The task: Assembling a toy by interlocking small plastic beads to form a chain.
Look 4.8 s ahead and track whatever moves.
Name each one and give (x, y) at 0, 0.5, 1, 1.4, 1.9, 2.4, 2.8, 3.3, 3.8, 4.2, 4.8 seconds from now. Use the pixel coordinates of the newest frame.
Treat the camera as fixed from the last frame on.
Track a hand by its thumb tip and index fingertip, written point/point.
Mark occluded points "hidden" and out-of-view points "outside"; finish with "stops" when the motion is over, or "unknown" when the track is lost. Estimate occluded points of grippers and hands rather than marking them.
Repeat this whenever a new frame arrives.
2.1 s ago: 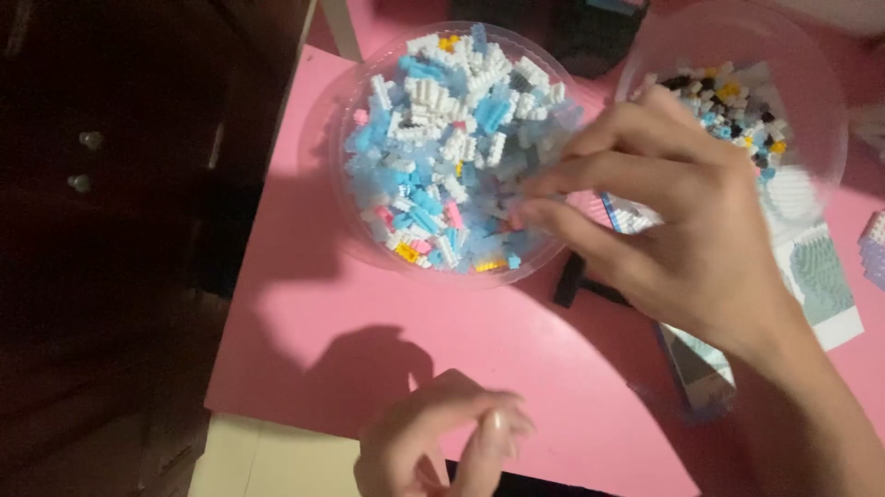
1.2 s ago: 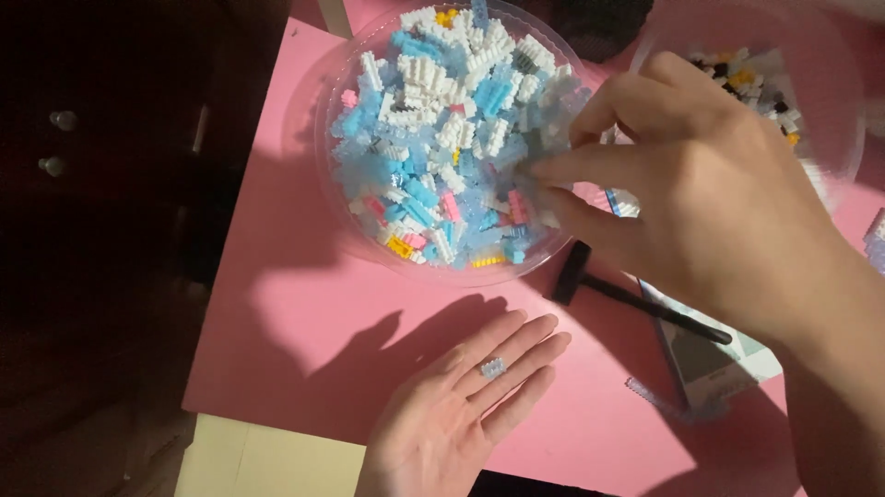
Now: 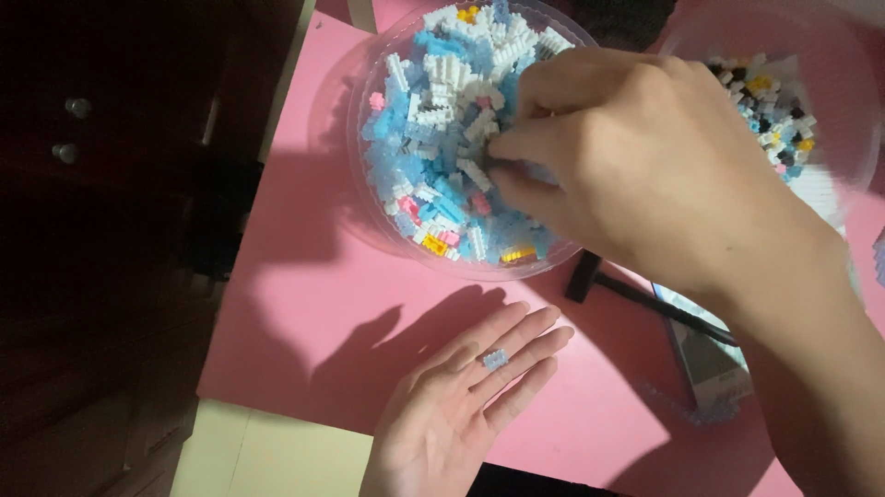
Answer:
small translucent blue brick: (495, 359) (492, 365) (478, 367) (481, 369) (506, 382) (519, 382) hidden hidden hidden hidden hidden
small translucent blue brick: hidden (511, 358) (498, 364) (501, 366) (525, 379) (538, 378) (574, 387) hidden hidden hidden hidden
small translucent blue brick: hidden hidden hidden hidden hidden hidden hidden (821, 474) outside (751, 376) hidden
left hand: (465, 356)/(523, 310) (436, 371)/(496, 324) (441, 362)/(506, 312) (442, 364)/(512, 314) (464, 373)/(535, 327) (471, 362)/(547, 325) (565, 394)/(594, 342) (671, 394)/(703, 360) (753, 421)/(762, 406) (761, 368)/(773, 359) (737, 353)/(733, 342)
right hand: (515, 149)/(567, 186) (527, 376)/(504, 332) (472, 142)/(468, 135) (497, 135)/(497, 151) (504, 159)/(498, 130) (487, 151)/(511, 145) (566, 161)/(599, 169) (819, 486)/(823, 472) outside/(757, 492) (746, 382)/(754, 378) (729, 401)/(777, 395)

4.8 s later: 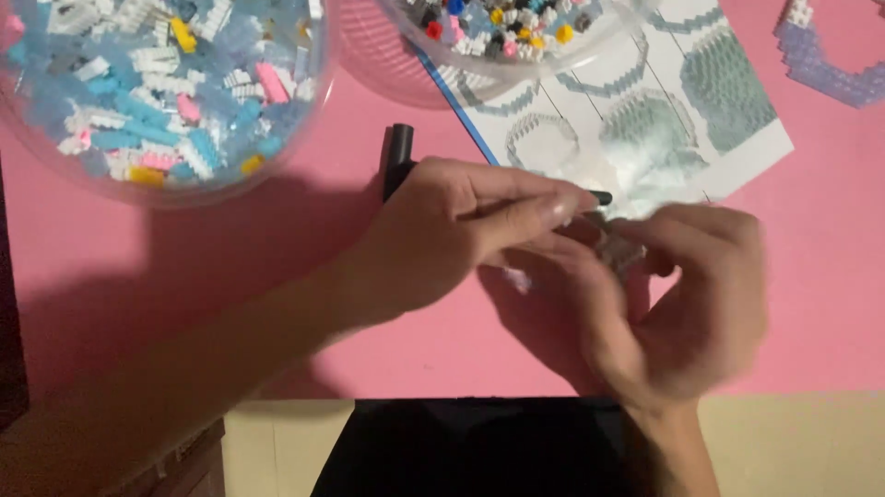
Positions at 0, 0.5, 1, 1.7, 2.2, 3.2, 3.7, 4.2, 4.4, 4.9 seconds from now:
small translucent blue brick: hidden hidden hidden hidden hidden (499, 266) (541, 288) (578, 307) (587, 302) (551, 319)
small translucent blue brick: hidden hidden hidden (532, 258) (584, 297) (532, 236) (537, 243) (543, 232) (551, 246) hidden
left hand: (566, 209)/(594, 200) (572, 239)/(607, 233) (575, 265)/(611, 272) (547, 275)/(580, 248) (541, 256)/(583, 235) (519, 207)/(565, 236) (531, 223)/(579, 253) (532, 210)/(591, 241) (541, 224)/(594, 243) (546, 243)/(600, 268)
right hand: (592, 271)/(645, 248) (456, 385)/(462, 355) unknown

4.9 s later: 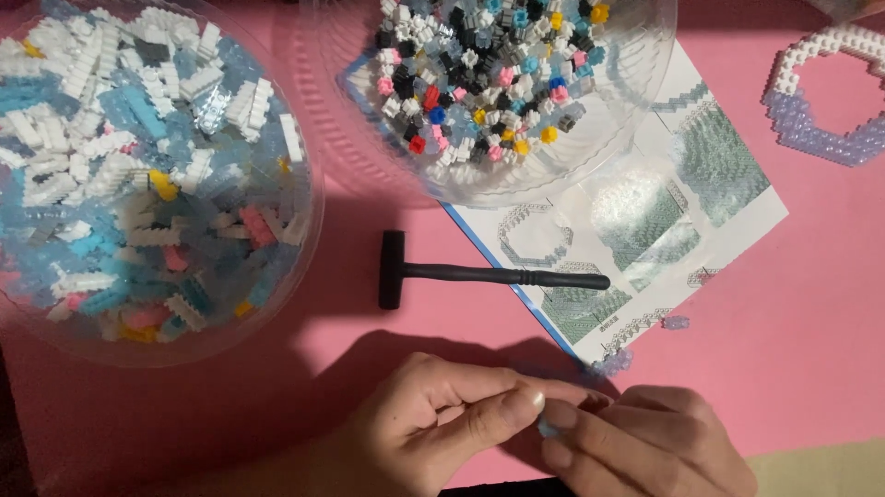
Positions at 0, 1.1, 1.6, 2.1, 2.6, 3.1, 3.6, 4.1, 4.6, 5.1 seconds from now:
small translucent blue brick: (549, 428) hidden (545, 385) (546, 382) (534, 380) (534, 378) (529, 382) (525, 389) (522, 388) (519, 385)
small translucent blue brick: hidden (536, 392) (531, 374) (520, 359) (525, 364) (525, 365) (525, 368) (524, 375) (518, 374) (516, 374)
left hand: (534, 399)/(593, 395) (523, 386)/(545, 401) (515, 371)/(551, 402) (502, 356)/(536, 376) (507, 362)/(542, 374) (505, 362)/(531, 396) (505, 366)/(523, 418) (508, 375)/(525, 418) (502, 376)/(515, 427) (500, 374)/(520, 407)
right hand: (554, 430)/(562, 452) (528, 415)/(542, 393) (544, 397)/(546, 371) (553, 392)/(553, 372) (544, 385)/(546, 366) (542, 380)/(543, 368) (538, 384)/(540, 371) (534, 390)/(536, 386) (526, 393)/(532, 387) (518, 394)/(526, 380)

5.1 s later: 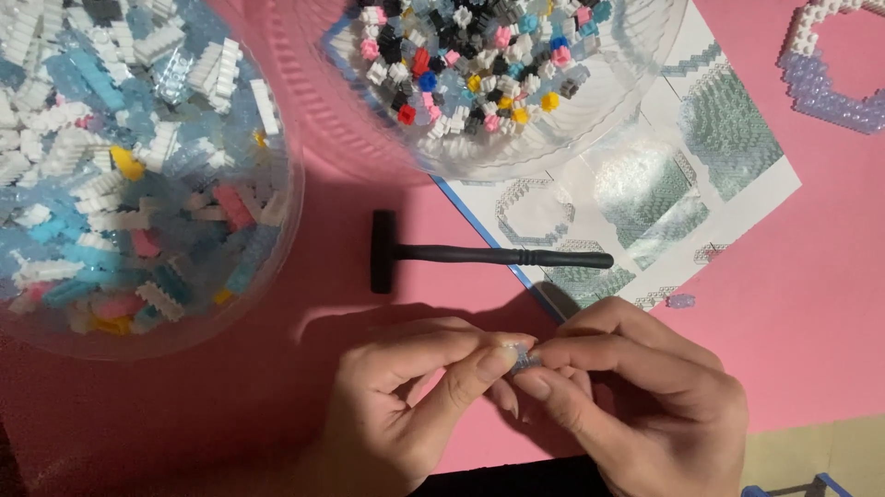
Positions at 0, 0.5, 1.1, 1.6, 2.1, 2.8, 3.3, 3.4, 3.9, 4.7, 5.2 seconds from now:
small translucent blue brick: (523, 363) (518, 367) (518, 376) (518, 383) (546, 384) (539, 375) (548, 384) (553, 400) (562, 411) hidden hidden
small translucent blue brick: (520, 352) hidden hidden (522, 373) (533, 373) (526, 376) (534, 386) (536, 389) (544, 400) hidden hidden
small translucent blue brick: (680, 301) (680, 301) (680, 301) (680, 301) (680, 301) (680, 301) (680, 301) (680, 301) (680, 301) (674, 357) (538, 373)
left hand: (504, 353)/(524, 386) (504, 355)/(503, 417) (501, 361)/(493, 416) (503, 366)/(488, 411) (523, 384)/(537, 365) (524, 390)/(533, 372) (527, 392)/(529, 397) (530, 395)/(528, 403) (515, 390)/(518, 432) (545, 376)/(561, 361) (525, 346)/(557, 385)
right hand: (522, 373)/(530, 358) (518, 376)/(524, 369) (511, 383)/(519, 380) (526, 393)/(527, 381) (528, 392)/(547, 369) (527, 383)/(538, 379) (534, 400)/(555, 361) (535, 412)/(555, 354) (549, 417)/(576, 381) (675, 356)/(679, 349) (556, 384)/(549, 355)

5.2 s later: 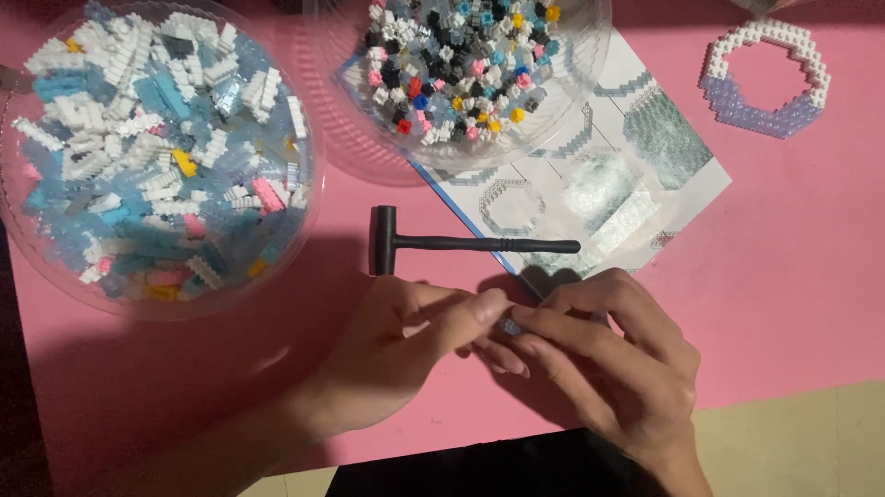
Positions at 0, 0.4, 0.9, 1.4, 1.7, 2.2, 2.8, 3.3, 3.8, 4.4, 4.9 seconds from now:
small translucent blue brick: (512, 327) (521, 327) (542, 326) (525, 330) (524, 332) (522, 337) (520, 339) (522, 339) (521, 337) (515, 327) (521, 325)
left hand: (500, 304)/(530, 344) (506, 313)/(532, 328) (496, 300)/(520, 320) (502, 312)/(510, 332) (500, 312)/(500, 337) (501, 321)/(500, 345) (500, 320)/(481, 356) (498, 321)/(492, 349) (500, 318)/(494, 351) (496, 317)/(510, 331) (501, 322)/(512, 338)
right hand: (527, 337)/(520, 313) (512, 339)/(523, 311) (540, 340)/(555, 340) (530, 342)/(528, 339) stops

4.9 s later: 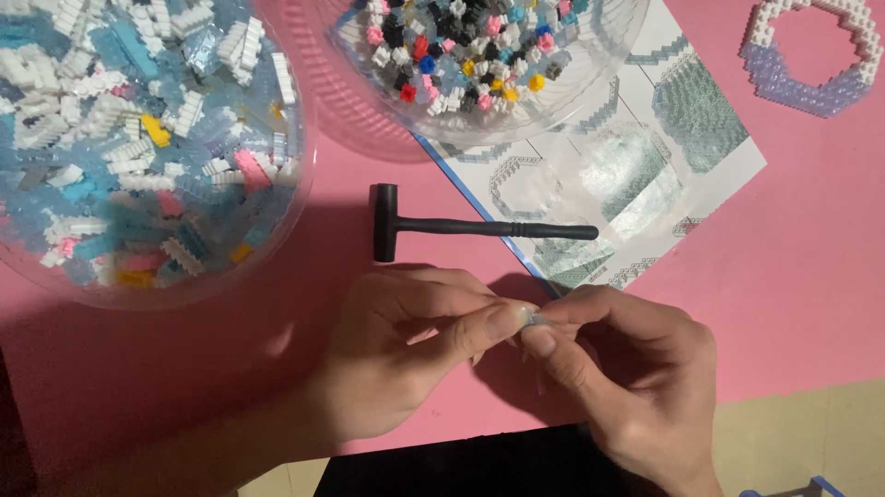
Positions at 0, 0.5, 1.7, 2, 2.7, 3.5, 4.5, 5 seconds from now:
small translucent blue brick: hidden (530, 346) (515, 322) (508, 313) (498, 292) (482, 284) (492, 301) (492, 298)
small translucent blue brick: (535, 319) (550, 351) hidden hidden (527, 308) (519, 303) (527, 322) (526, 320)
translucent blue brick chain: hidden (587, 297) (606, 332) (596, 309) (611, 325) (610, 344) (607, 329) (609, 325)
left hand: (514, 317)/(525, 333) (543, 359)/(557, 325) (532, 343)/(539, 318) (523, 339)/(535, 315) (514, 310)/(526, 299) (508, 294)/(525, 286) (515, 318)/(523, 297) (511, 315)/(523, 300)
right hand: (530, 331)/(535, 337) (531, 368)/(555, 344) (568, 348)/(554, 322) (549, 362)/(646, 299) (554, 347)/(561, 328) (541, 346)/(550, 335) (554, 340)/(549, 336) (555, 339)/(550, 336)

